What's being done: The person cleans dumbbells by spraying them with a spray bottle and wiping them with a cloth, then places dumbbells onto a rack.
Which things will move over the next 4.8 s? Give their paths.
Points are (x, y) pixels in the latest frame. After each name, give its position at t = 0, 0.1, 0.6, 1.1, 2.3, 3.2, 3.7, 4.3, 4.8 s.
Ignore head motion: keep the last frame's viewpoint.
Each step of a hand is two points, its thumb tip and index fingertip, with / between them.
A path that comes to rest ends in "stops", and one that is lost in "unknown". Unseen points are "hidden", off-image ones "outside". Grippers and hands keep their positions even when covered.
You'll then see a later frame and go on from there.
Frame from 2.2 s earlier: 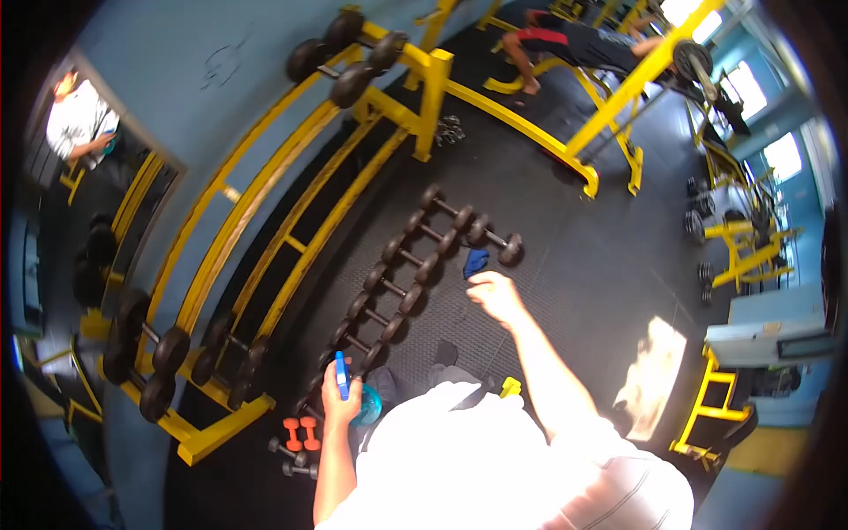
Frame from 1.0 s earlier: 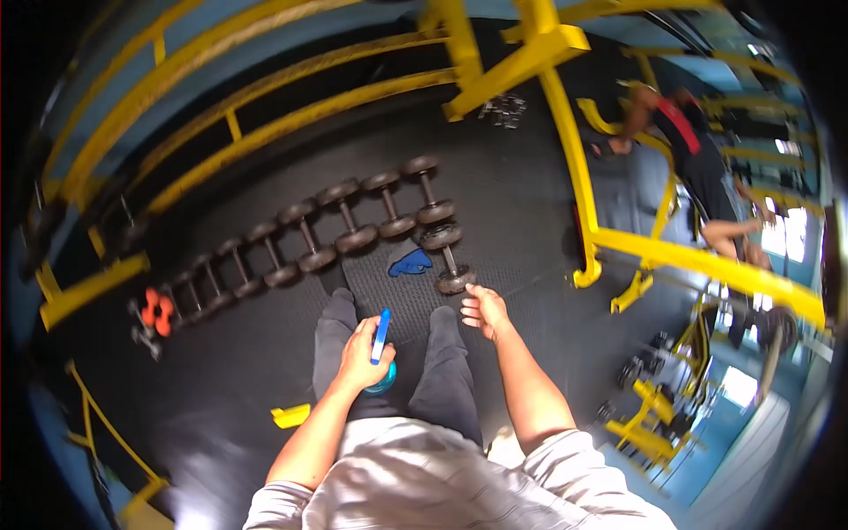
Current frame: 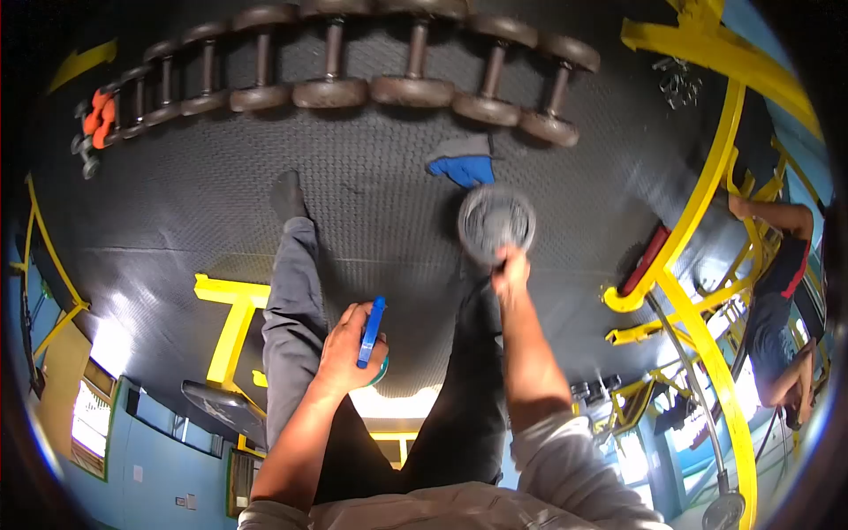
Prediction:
teal spray bottle with blue trigger head: (371, 347) (353, 348) (325, 365) (334, 352) (417, 349) (358, 343) (351, 345) (346, 345) (359, 341)
black round-plate dumbbell: (496, 228) (476, 248) (359, 233) (389, 227) stops
blue and grey cloth: (462, 162) (462, 162) (462, 162) (462, 162) (491, 237) (384, 262) (423, 193) (452, 282) (410, 274)
left hand: (380, 345)/(377, 309) (357, 340)/(355, 305) (329, 359)/(326, 321) (341, 345)/(340, 309) (417, 340)/(411, 325) (360, 334)/(346, 317) (353, 337)/(340, 319) (341, 335)/(333, 318) (362, 332)/(353, 311)
right hand: (500, 250)/(507, 243) (484, 283)/(495, 258) (373, 274)/(377, 243) (412, 260)/(413, 233) (496, 252)/(492, 240) (380, 286)/(360, 263) (389, 194)/(393, 189) (401, 306)/(408, 303) (428, 262)/(408, 249)

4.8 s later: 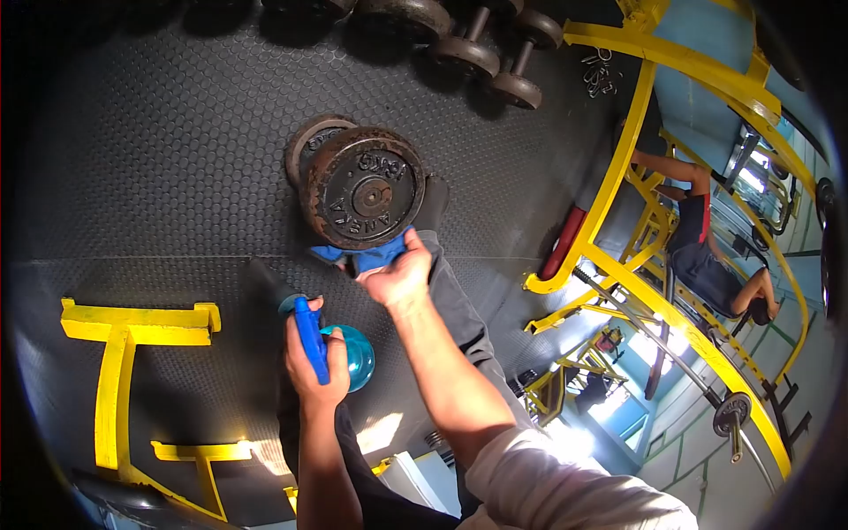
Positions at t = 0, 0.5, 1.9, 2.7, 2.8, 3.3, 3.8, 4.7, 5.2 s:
teal spray bottle with blue trigger head: (331, 352) (350, 345) (333, 367) (374, 398) (366, 395) (344, 381) (346, 383) (344, 377) (286, 410)
black round-plate dumbbell: (355, 180) (355, 180) (355, 180) (355, 180) (355, 180) (355, 180) (355, 180) (338, 270) (357, 250)
blue and grey cloth: (364, 256) (344, 117) (336, 306) (408, 289) (379, 301) (337, 292) (383, 273) (355, 274) (357, 249)
left hand: (335, 335)/(312, 303) (354, 329)/(326, 294) (354, 366)/(336, 335) (372, 380)/(367, 365) (362, 378)/(355, 360) (342, 367)/(326, 346) (352, 371)/(330, 348) (348, 370)/(325, 345) (289, 405)/(254, 382)
right hand: (408, 223)/(375, 209) (353, 94)/(357, 111) (361, 321)/(347, 301) (408, 299)/(414, 286) (379, 316)/(384, 295) (310, 318)/(309, 304) (379, 258)/(371, 252) (347, 244)/(347, 234) (334, 255)/(342, 232)

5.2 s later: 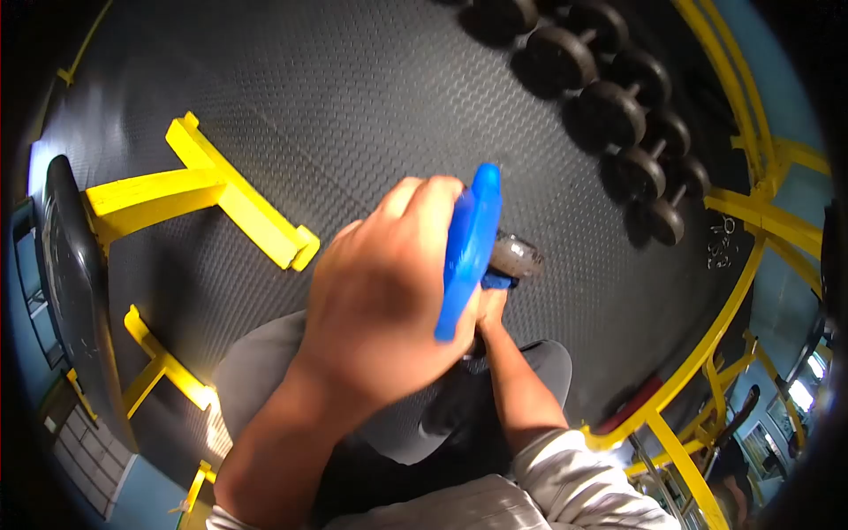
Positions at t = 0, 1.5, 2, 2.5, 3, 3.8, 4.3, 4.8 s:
teal spray bottle with blue trigger head: (444, 278) (410, 358) (421, 383) (421, 392) (491, 411) (548, 398) (527, 369) (493, 418)
black round-plate dumbbell: (504, 276) (523, 221) (514, 225) (486, 270) (442, 260) (493, 301) stops
blue and grey cloth: (497, 281) hidden hidden hidden (514, 253) (547, 310) (540, 294) (530, 295)
left hand: (453, 275)/(457, 202) (444, 372)/(470, 320) (445, 378)/(456, 345) (442, 387)/(446, 360) (503, 406)/(525, 366) (548, 398)/(561, 353) (528, 368)/(540, 326) (503, 416)/(523, 355)
right hand: (468, 277)/(485, 264) (503, 233)/(503, 219) (503, 228)/(512, 211) (472, 265)/(473, 242) (474, 278)/(477, 234) (545, 309)/(548, 271) (518, 314)/(539, 280) (499, 315)/(529, 277)

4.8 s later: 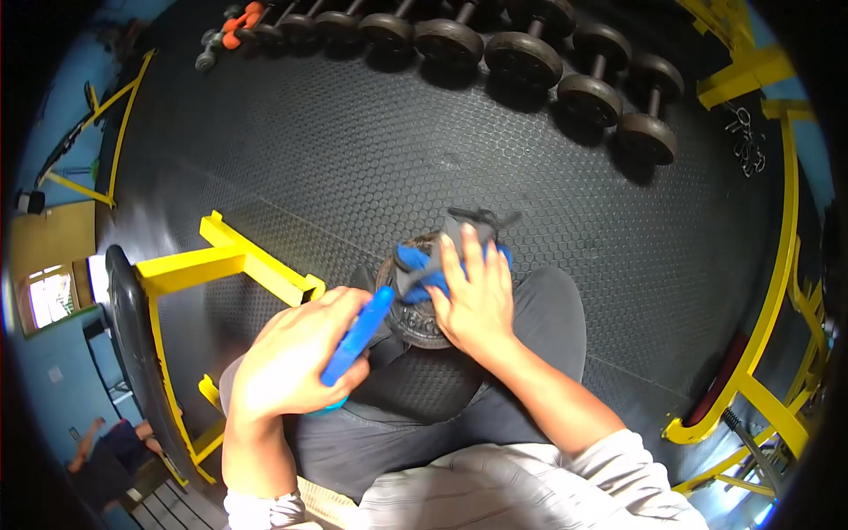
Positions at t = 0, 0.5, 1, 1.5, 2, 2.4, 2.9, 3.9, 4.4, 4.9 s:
teal spray bottle with blue trigger head: (339, 366) (312, 419) (320, 406) (310, 381) (312, 377) (310, 396) (310, 400) (303, 335) (317, 303) (338, 318)
black round-plate dumbbell: (427, 291) (427, 291) (427, 291) (427, 291) (427, 291) (427, 291) (427, 291) (444, 292) (417, 271) (415, 273)
blue and grey cloth: (448, 260) (485, 315) (510, 251) (511, 297) (530, 306) (545, 312) (493, 296) (517, 217) stops
left hand: (360, 368)/(368, 300) (333, 413)/(330, 368) (334, 399)/(332, 359) (328, 388)/(326, 355) (326, 379)/(324, 359) (320, 385)/(317, 347) (330, 387)/(331, 345) (312, 319)/(313, 269) (347, 305)/(345, 274) (358, 301)/(351, 276)
right hand: (426, 290)/(440, 241) (454, 382)/(439, 363) (460, 320)/(447, 286) (463, 341)/(452, 312) (413, 304)/(403, 278) (482, 366)/(497, 357) (497, 273)/(461, 267) (426, 231)/(460, 233) (416, 262)/(442, 244) (413, 287)/(443, 257)

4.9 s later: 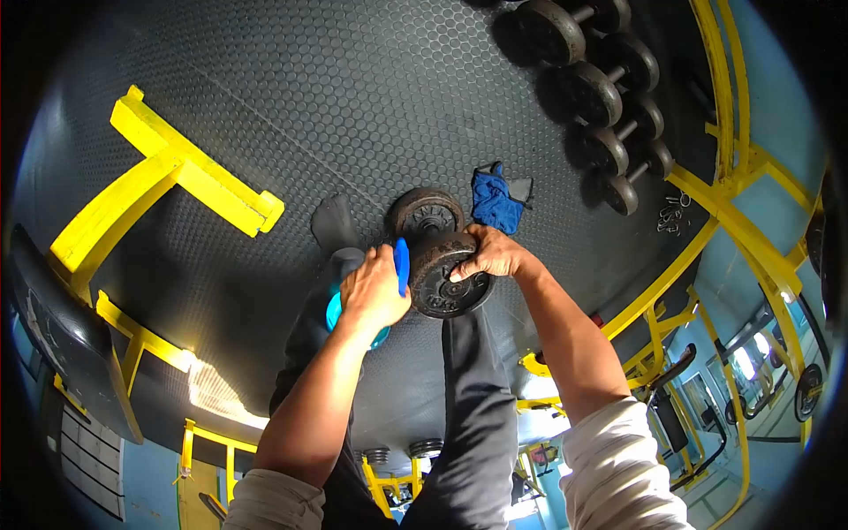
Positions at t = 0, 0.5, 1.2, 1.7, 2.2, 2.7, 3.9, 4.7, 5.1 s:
teal spray bottle with blue trigger head: (374, 299) (348, 305) (384, 300) (425, 304) (415, 296) (388, 281) (395, 279) (394, 282) (388, 286)
black round-plate dumbbell: (440, 257) (424, 200) (440, 169) stops
blue and grey cloth: (498, 199) (498, 199) (498, 199) (486, 186) (430, 214) (454, 230) (431, 233) (498, 159) (509, 160)
left hand: (399, 287)/(385, 254) (351, 289)/(333, 257) (403, 291)/(392, 254) (433, 291)/(429, 264) (420, 278)/(410, 260) (388, 262)/(372, 236) (403, 262)/(380, 232) (398, 266)/(383, 236) (396, 273)/(383, 243)
right hand: (454, 283)/(459, 242) (433, 266)/(444, 215) (440, 233)/(440, 214) (495, 212)/(507, 203) (444, 235)/(443, 204) (441, 246)/(453, 217) (448, 223)/(429, 219) (478, 181)/(493, 160) (416, 151)/(422, 156)

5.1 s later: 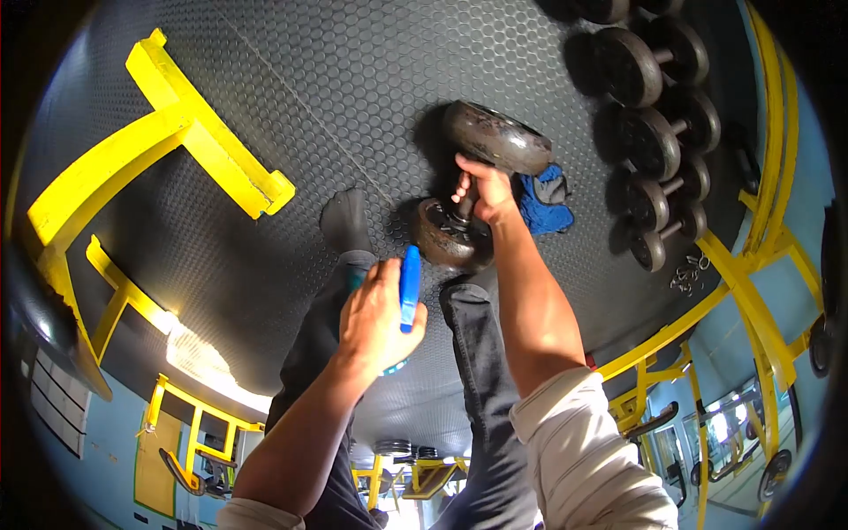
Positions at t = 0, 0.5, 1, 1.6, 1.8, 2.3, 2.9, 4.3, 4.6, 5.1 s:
teal spray bottle with blue trigger head: (398, 318) (407, 529) hidden hidden hidden hidden hidden hidden hidden hidden
black round-plate dumbbell: (473, 188) (537, 406) outside hidden hidden hidden hidden hidden hidden hidden
left hand: (409, 305)/(402, 268) (451, 526)/(461, 497) unknown
right hand: (456, 163)/(461, 170) (530, 365)/(519, 373) (642, 503)/(634, 502) (750, 495)/(741, 508) unknown

